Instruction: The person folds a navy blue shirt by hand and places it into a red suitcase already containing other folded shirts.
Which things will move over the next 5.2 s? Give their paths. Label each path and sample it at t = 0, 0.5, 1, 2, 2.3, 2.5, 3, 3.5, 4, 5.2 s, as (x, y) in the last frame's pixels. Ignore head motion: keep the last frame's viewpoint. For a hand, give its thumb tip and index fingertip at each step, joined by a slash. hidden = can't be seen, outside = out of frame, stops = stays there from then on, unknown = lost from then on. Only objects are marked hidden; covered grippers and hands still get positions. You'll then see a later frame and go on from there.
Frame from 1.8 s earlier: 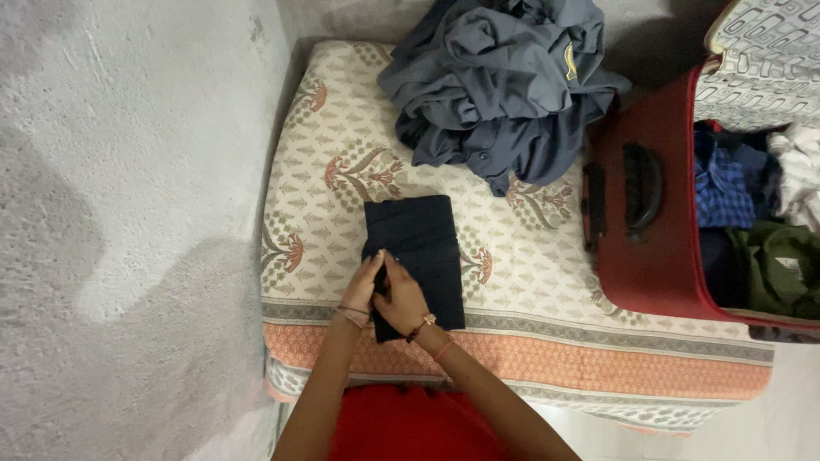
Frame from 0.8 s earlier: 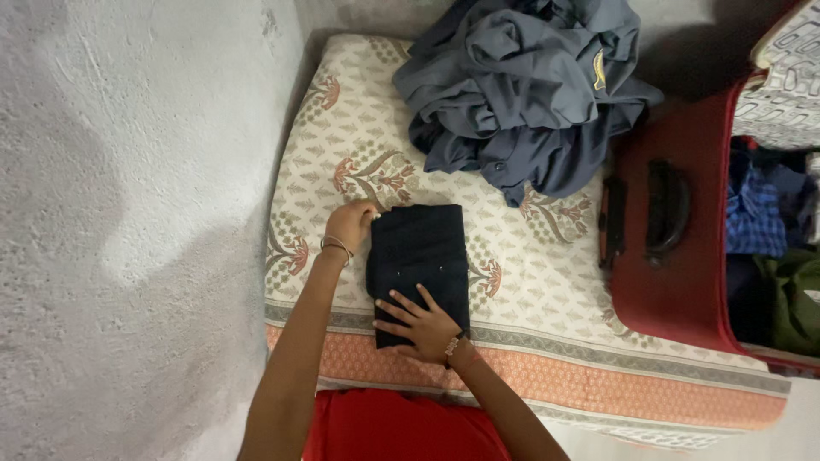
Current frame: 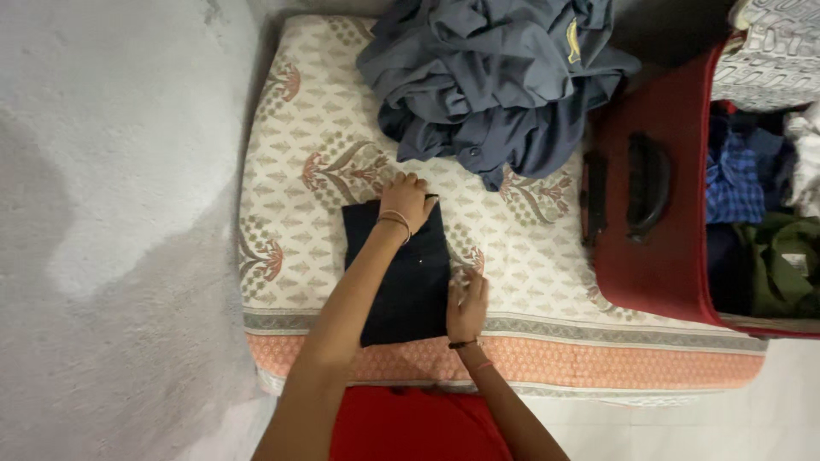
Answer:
navy blue shirt: (400, 271) (391, 272) (398, 272) (399, 271) (400, 270) (402, 268) (404, 199) (421, 263) stops
left hand: (432, 199)/(422, 189) (433, 198)/(428, 193) (403, 245)/(406, 230) (394, 316)/(365, 256) (381, 333)/(349, 269) (379, 333)/(348, 270) (370, 281)/(346, 237) (356, 294)/(354, 293) (348, 296)/(334, 282) (379, 314)/(397, 286)
right hand: (450, 282)/(459, 270) (437, 297)/(445, 293) (434, 276)/(444, 253) (410, 304)/(447, 263) (432, 280)/(454, 259) (431, 274)/(432, 265) (444, 251)/(444, 219) (452, 319)/(426, 292) (445, 299)/(444, 286) (421, 284)/(419, 272)

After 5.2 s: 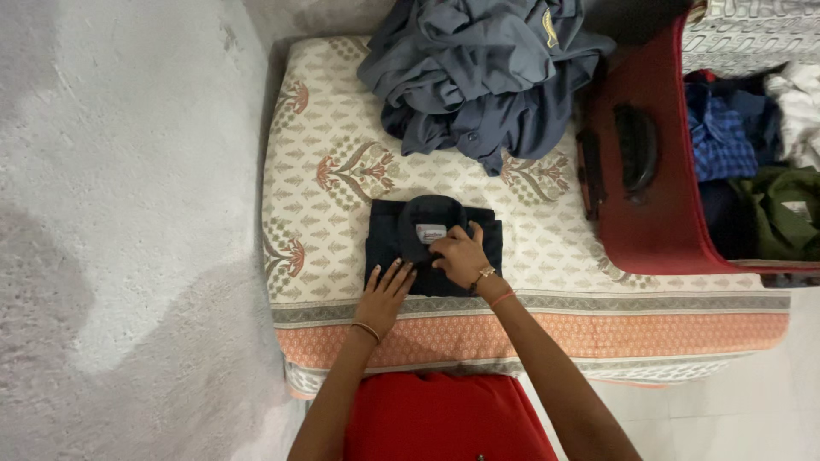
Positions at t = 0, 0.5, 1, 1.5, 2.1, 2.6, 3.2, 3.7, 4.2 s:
left hand: (399, 299)/(414, 270) (410, 296)/(418, 264) (426, 280)/(424, 256) (468, 224)/(452, 229) (450, 215)/(441, 216) (457, 210)/(451, 202) (393, 211)/(391, 212) (382, 208)/(387, 194) (438, 230)/(440, 222)
right hand: (436, 265)/(433, 254) (431, 255)/(432, 243) (464, 272)/(461, 258) (514, 232)/(515, 221) (501, 224)/(506, 225) (466, 261)/(468, 238) (462, 264)/(466, 241) (458, 266)/(463, 243) (484, 216)/(480, 208)

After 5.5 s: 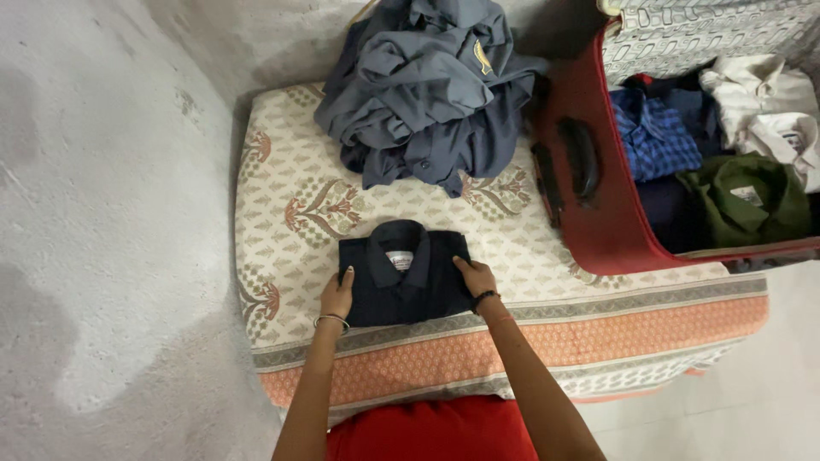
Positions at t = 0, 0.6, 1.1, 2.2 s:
navy blue shirt: (405, 278) (478, 306) (703, 223) (695, 130)
left hand: (351, 270)/(346, 278) (412, 304)/(410, 299) (640, 215)/(601, 196) (667, 136)/(648, 114)
right hand: (458, 260)/(464, 274) (537, 266)/(526, 261) (788, 197)/(768, 186) unknown

